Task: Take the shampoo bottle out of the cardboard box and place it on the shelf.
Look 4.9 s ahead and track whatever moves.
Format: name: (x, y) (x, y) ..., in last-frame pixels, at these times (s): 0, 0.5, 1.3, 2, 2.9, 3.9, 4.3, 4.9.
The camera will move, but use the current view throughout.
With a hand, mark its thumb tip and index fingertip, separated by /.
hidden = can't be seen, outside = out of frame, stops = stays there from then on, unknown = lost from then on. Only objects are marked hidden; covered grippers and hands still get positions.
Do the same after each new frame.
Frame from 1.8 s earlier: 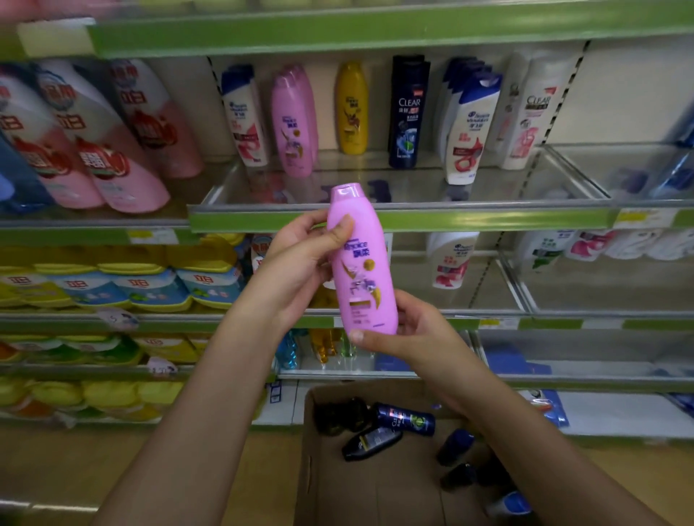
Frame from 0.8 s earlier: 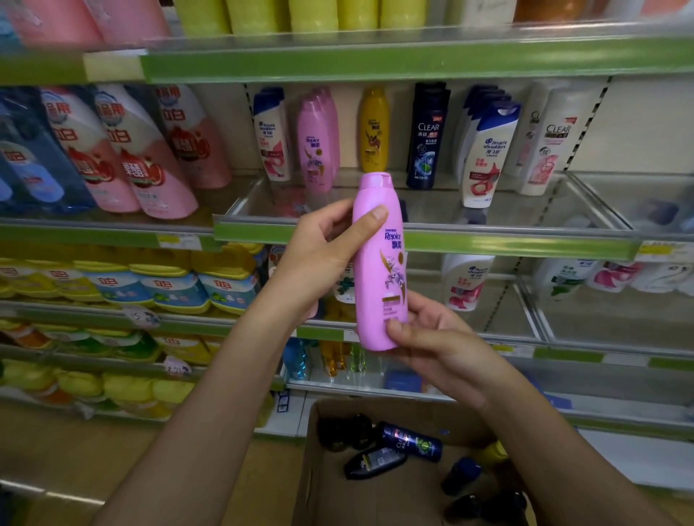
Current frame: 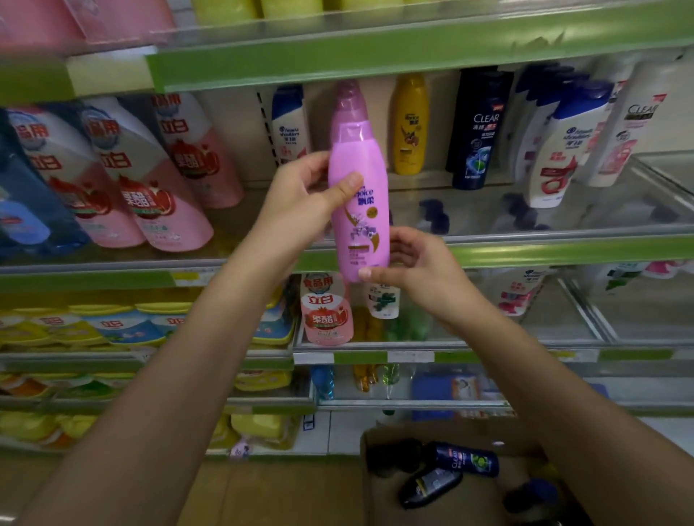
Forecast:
pink Rejoice shampoo bottle: (359, 202) (339, 168) (346, 162) (346, 161) (362, 176) stops
left hand: (358, 179)/(359, 158) (340, 151)/(339, 138) (346, 153)/(343, 134) (348, 151)/(343, 135) (346, 208)/(330, 192) (415, 521)/(413, 505) (409, 519)/(396, 495) (420, 502)/(407, 467)
right hand: (358, 276)/(365, 241) (340, 228)/(348, 200) (343, 218)/(356, 192) (346, 217)/(357, 193) (390, 245)/(395, 214) (467, 485)/(462, 469) (457, 498)/(459, 482) (456, 495)/(454, 474)

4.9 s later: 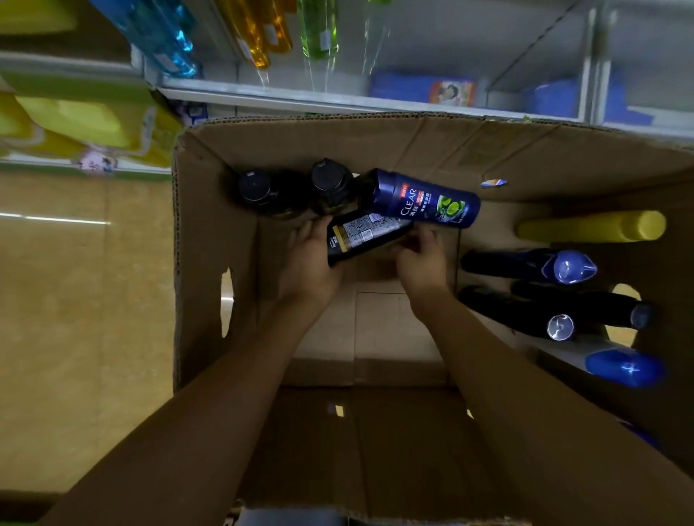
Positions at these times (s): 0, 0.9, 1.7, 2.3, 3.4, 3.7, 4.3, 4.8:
black sunflower shampoo bottle: (369, 232) (360, 271) hidden hidden hidden hidden hidden hidden
left hand: (339, 258)/(327, 210) (314, 295)/(310, 232) unknown
right hand: (398, 253)/(403, 224) (401, 250)/(407, 262) unknown

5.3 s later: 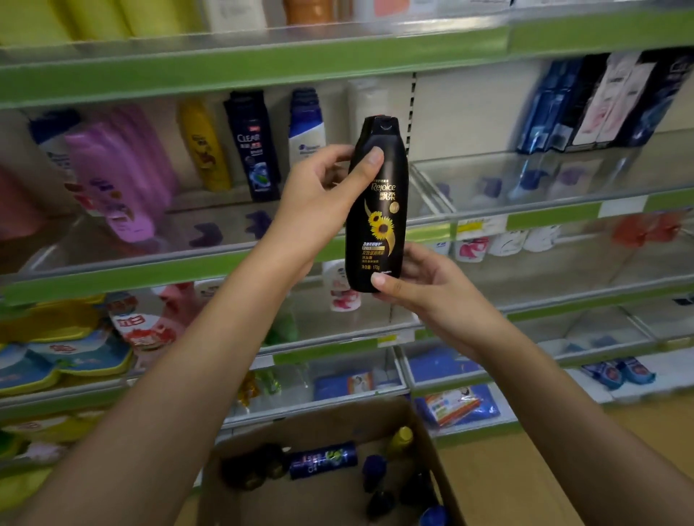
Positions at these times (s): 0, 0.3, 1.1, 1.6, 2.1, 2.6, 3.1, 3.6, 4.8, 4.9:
black sunflower shampoo bottle: (377, 204) (453, 153) (439, 139) (422, 128) (414, 120) (414, 118) (415, 133) stops
left hand: (380, 148)/(379, 150) (465, 103)/(466, 103) (447, 113)/(444, 105) (433, 101)/(422, 100) (417, 97)/(407, 96) (415, 95)/(409, 95) (419, 127)/(409, 123) (413, 174)/(409, 168) outside/(233, 516) outside/(240, 524)
right hand: (374, 281)/(371, 257) (458, 217)/(446, 199) (441, 186)/(437, 166) (422, 173)/(422, 158) (413, 163)/(416, 146) (413, 163)/(425, 146) (423, 159)/(435, 144) (413, 178)/(426, 162) (310, 456)/(314, 438) (316, 466)/(317, 452)

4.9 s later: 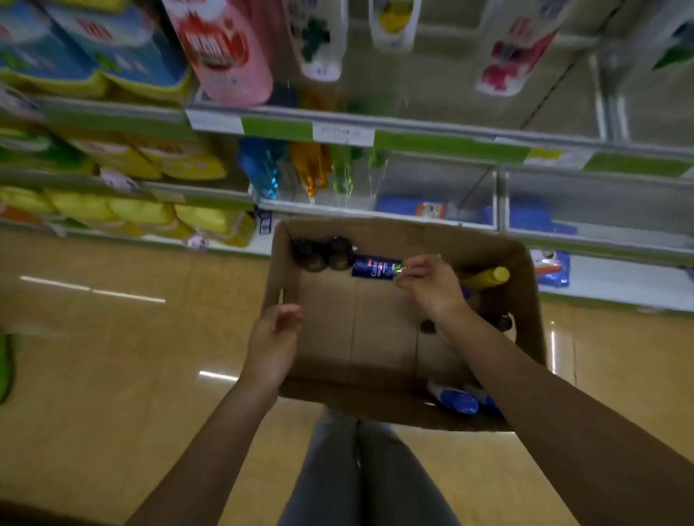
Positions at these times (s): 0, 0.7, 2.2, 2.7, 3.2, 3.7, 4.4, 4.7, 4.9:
blue Clear shampoo bottle with lime label: (381, 268) (383, 274) (387, 275) (375, 220) (337, 124) outside outside outside outside
left hand: (300, 311)/(308, 306) (320, 300)/(324, 292) (351, 274)/(356, 277) (378, 188)/(378, 192) outside/(352, 21) unknown
right hand: (396, 280)/(402, 268) (401, 288)/(410, 268) (378, 315)/(398, 296) (359, 293)/(389, 252) (330, 278)/(320, 211) (273, 216)/(194, 89) (158, 14)/outside unknown

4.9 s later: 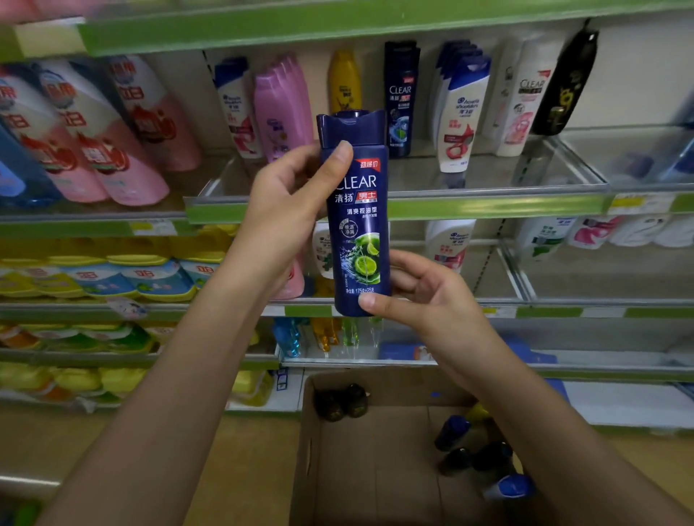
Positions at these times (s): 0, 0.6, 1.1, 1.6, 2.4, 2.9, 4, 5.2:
blue Clear shampoo bottle with lime label: (357, 214) (514, 197) outside outside (654, 94) (640, 80) (640, 77) (645, 86)
left hand: (345, 154)/(355, 152) (526, 122)/(527, 120) outside outside (671, 63)/(663, 58) (651, 53)/(640, 51) (660, 44)/(629, 38) (481, 216)/(468, 205)
right hand: (368, 306)/(364, 254) (493, 303)/(499, 248) (681, 264)/(670, 216) outside (623, 155)/(627, 125) (616, 135)/(618, 110) (615, 127)/(627, 106) (511, 221)/(518, 202)

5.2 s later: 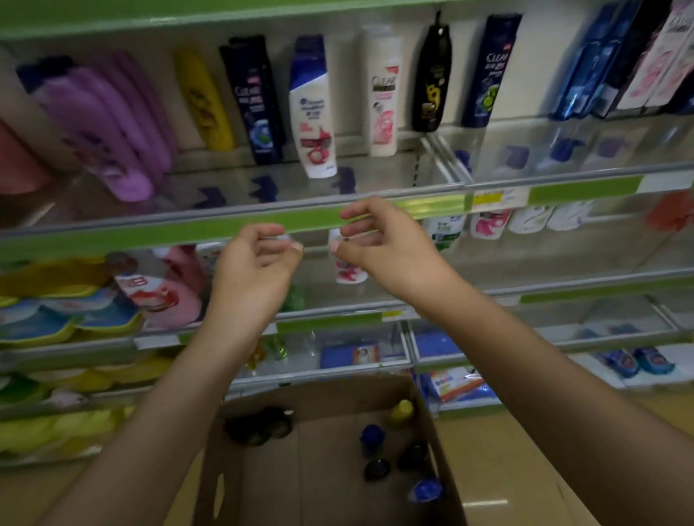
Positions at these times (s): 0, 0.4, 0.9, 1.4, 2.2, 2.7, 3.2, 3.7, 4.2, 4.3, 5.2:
black sunflower shampoo bottle: (276, 422) (276, 422) (276, 422) (276, 422) (274, 431) (273, 443) (250, 454) (218, 466) (171, 462) (166, 459) (131, 307)
left hand: (297, 238)/(287, 225) (203, 360)/(195, 350) (220, 475)/(220, 461) (218, 469)/(223, 456) (243, 492)/(247, 483) (236, 491)/(242, 480) (224, 449)/(234, 442) (210, 436)/(218, 444) (151, 419)/(194, 396) (161, 410)/(187, 393) (48, 289)/(125, 258)
right hand: (325, 242)/(337, 219) (250, 347)/(260, 323) (275, 425)/(282, 407) (279, 448)/(289, 435) (265, 446)/(277, 425) (265, 468)/(274, 449) (242, 501)/(242, 483) (225, 525)/(219, 510) (191, 520)/(158, 518) (186, 524)/(151, 518) (130, 476)/(154, 352)

